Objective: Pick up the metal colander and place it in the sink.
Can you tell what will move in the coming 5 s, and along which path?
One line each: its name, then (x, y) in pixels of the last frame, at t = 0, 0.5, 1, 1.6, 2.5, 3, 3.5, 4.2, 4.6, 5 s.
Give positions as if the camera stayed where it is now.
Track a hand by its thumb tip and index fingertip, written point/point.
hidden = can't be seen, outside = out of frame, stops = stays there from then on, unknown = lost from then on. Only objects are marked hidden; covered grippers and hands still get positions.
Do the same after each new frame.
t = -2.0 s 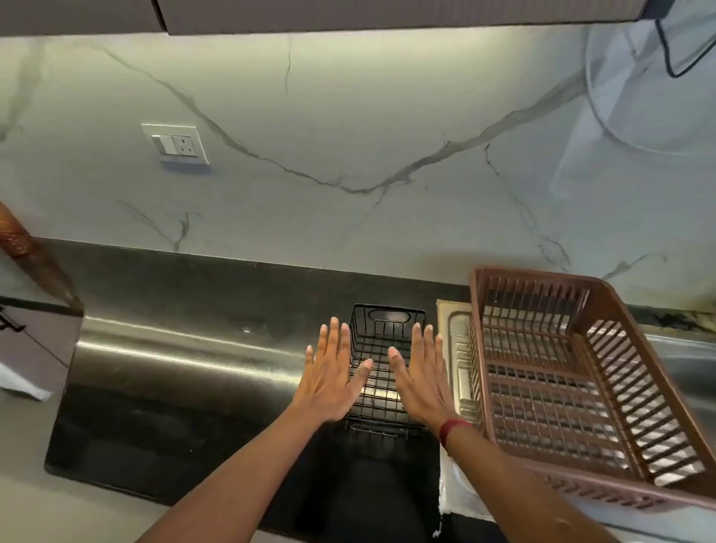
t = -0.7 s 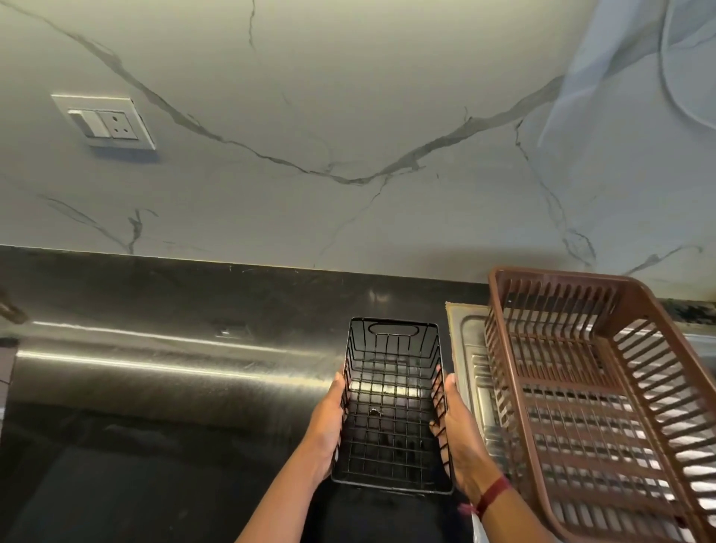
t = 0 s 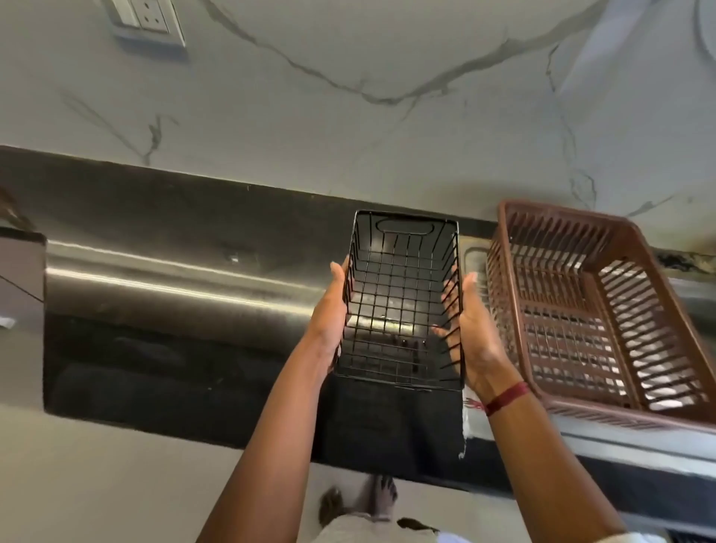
black wire basket: (401, 302) (478, 333) outside outside outside outside outside outside (715, 380) outside
left hand: (336, 263)/(349, 261) (415, 278)/(418, 269) outside/(692, 336) outside outside outside outside (704, 353)/(715, 359) (704, 354)/(656, 375) (694, 361)/(671, 377)
right hand: (472, 276)/(455, 271) (590, 318)/(526, 306) outside outside outside outside outside outside outside/(699, 338) outside

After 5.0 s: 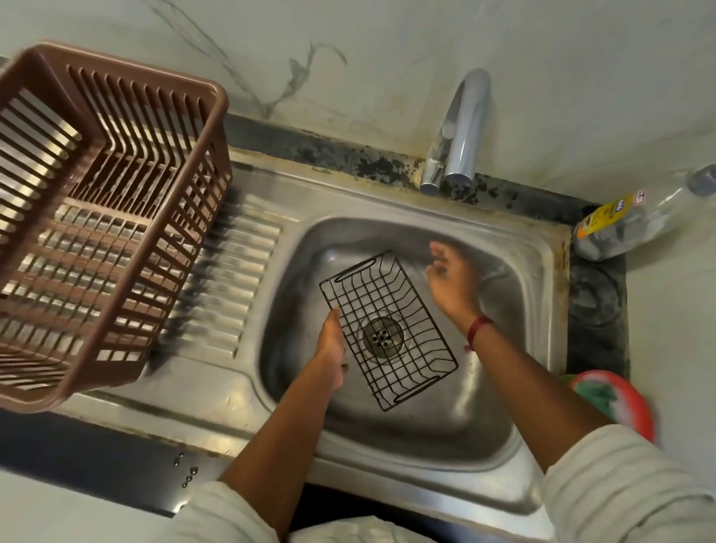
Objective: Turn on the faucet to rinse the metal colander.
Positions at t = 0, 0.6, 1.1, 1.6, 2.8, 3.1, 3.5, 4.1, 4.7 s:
black wire basket: (385, 330) (387, 330) (387, 330) (387, 330) (393, 317) (399, 317) (410, 301) (412, 294) (414, 294)
left hand: (340, 305)/(342, 321) (330, 320)/(337, 331) (333, 318)/(339, 326) (356, 298)/(361, 292) (358, 302)/(336, 251) (361, 306)/(333, 253) (348, 266)/(355, 282) (352, 260)/(356, 283) (353, 296)/(358, 293)
right hand: (433, 270)/(434, 244) (438, 221)/(429, 177) (431, 258)/(415, 237) (449, 332)/(442, 324) (439, 308)/(428, 309) (447, 299)/(438, 297) (452, 264)/(441, 266) (437, 245)/(440, 255) (433, 253)/(426, 264)

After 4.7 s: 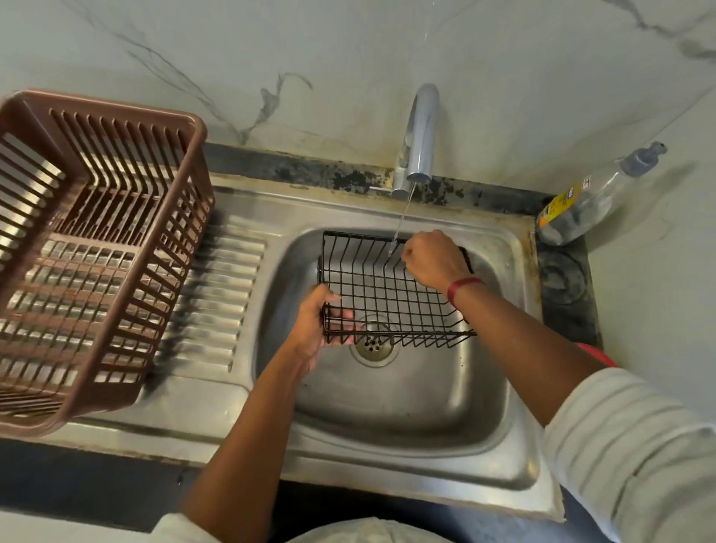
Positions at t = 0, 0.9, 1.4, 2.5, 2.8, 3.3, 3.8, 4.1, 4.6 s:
black wire basket: (397, 291) (410, 281) (421, 290) (416, 282) (389, 276) (387, 278) (372, 276) (363, 274) (364, 276)
left hand: (340, 298)/(345, 297) (360, 299)/(355, 292) (377, 308)/(369, 292) (367, 303)/(360, 285) (345, 298)/(339, 281) (338, 300)/(335, 278) (317, 303)/(316, 273) (310, 302)/(310, 278) (316, 309)/(305, 271)
right hand: (411, 253)/(406, 264) (389, 232)/(376, 240) (377, 249)/(363, 254) (377, 248)/(367, 253) (387, 243)/(378, 246) (388, 247)/(379, 251) (391, 238)/(387, 243) (400, 230)/(394, 234) (399, 225)/(396, 222)

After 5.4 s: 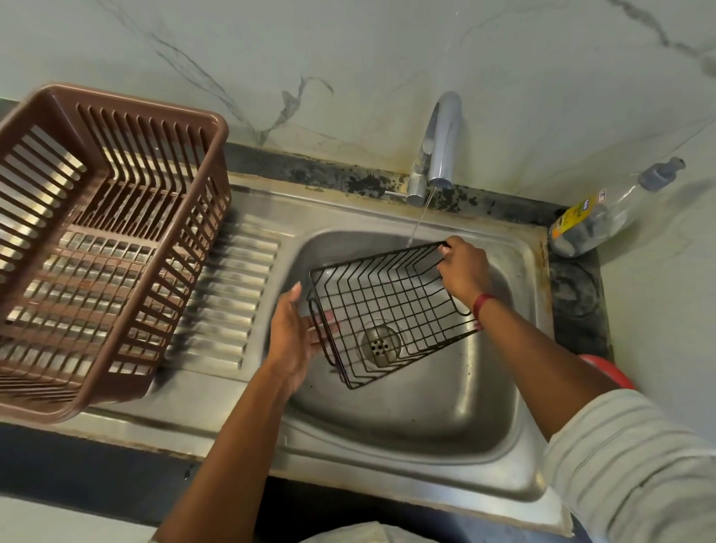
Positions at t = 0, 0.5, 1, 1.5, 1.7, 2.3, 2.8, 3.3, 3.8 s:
black wire basket: (392, 311) (398, 339) (423, 328) (426, 327) (423, 325) (412, 315) (406, 311) (404, 309) (418, 332)
left hand: (302, 284)/(319, 291) (388, 289)/(376, 294) (385, 307)/(386, 320) (388, 309)/(386, 314) (381, 312)/(380, 316) (379, 304)/(379, 311) (383, 307)/(365, 301) (384, 316)/(358, 291) (351, 262)/(360, 275)
right hand: (443, 254)/(440, 252) (413, 244)/(401, 239) (398, 241)/(389, 250) (402, 246)/(395, 255) (401, 245)/(392, 251) (410, 242)/(404, 249) (404, 230)/(395, 230) (433, 240)/(436, 243) (434, 247)/(425, 270)

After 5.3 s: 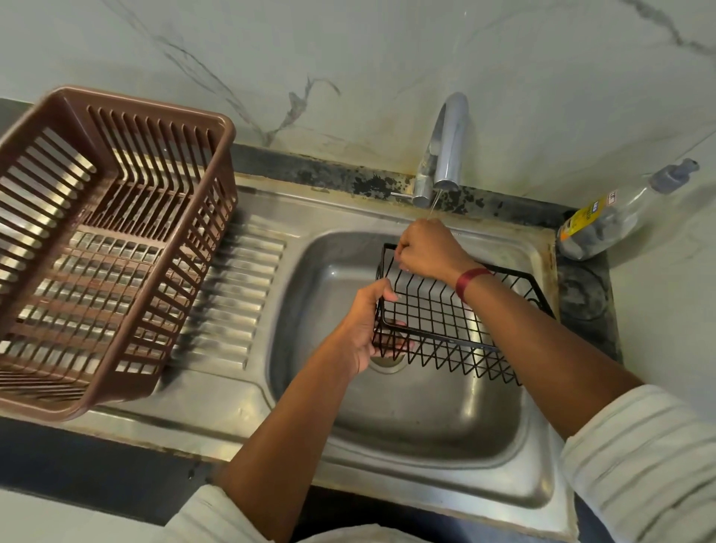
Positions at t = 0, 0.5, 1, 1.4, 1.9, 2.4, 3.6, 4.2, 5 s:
black wire basket: (453, 313) (439, 306) (420, 298) (405, 291) (404, 289) (400, 282) (389, 285) (395, 300) (414, 323)
left hand: (403, 298)/(403, 306) (386, 302)/(385, 297) (371, 300)/(367, 294) (352, 297)/(350, 291) (353, 297)/(348, 288) (347, 295)/(346, 282) (333, 309)/(330, 278) (308, 261)/(340, 281) (382, 307)/(383, 312)
right hand: (409, 253)/(400, 261) (399, 259)/(388, 259) (409, 255)/(396, 252) (412, 256)/(403, 259) (409, 263)/(400, 267) (434, 257)/(435, 268) (424, 244)/(419, 250) (449, 252)/(442, 267) (406, 233)/(402, 240)

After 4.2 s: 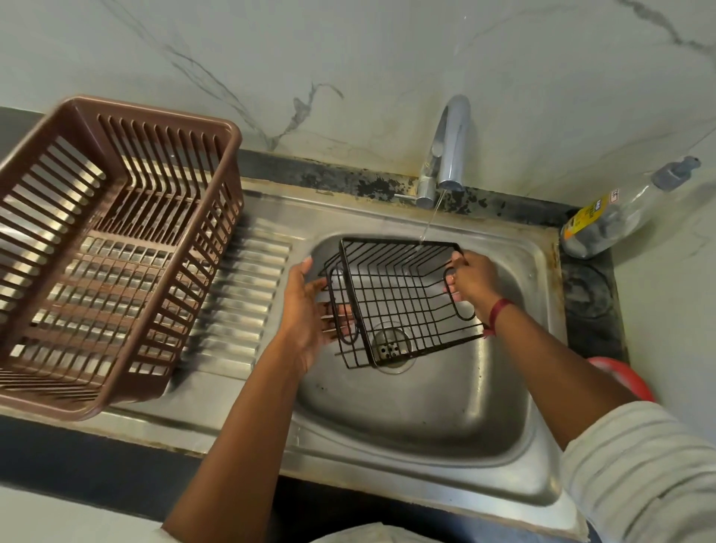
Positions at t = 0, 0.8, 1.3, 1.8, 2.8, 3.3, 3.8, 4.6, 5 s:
black wire basket: (401, 300) (420, 322) (437, 321) (433, 323) (421, 320) (401, 309) (417, 327) (437, 318) (439, 314)
left hand: (314, 263)/(346, 281) (387, 307)/(389, 311) (401, 314)/(403, 318) (396, 316)/(399, 313) (389, 319)/(379, 313) (390, 325)/(345, 288) (351, 261)/(353, 279) (389, 294)/(387, 297) (396, 298)/(393, 298)
right hand: (453, 252)/(446, 267) (410, 233)/(406, 240) (406, 246)/(400, 254) (405, 250)/(397, 256) (408, 252)/(401, 258) (436, 254)/(430, 260) (435, 263)/(426, 277) (414, 254)/(403, 260) (404, 255)/(400, 265)

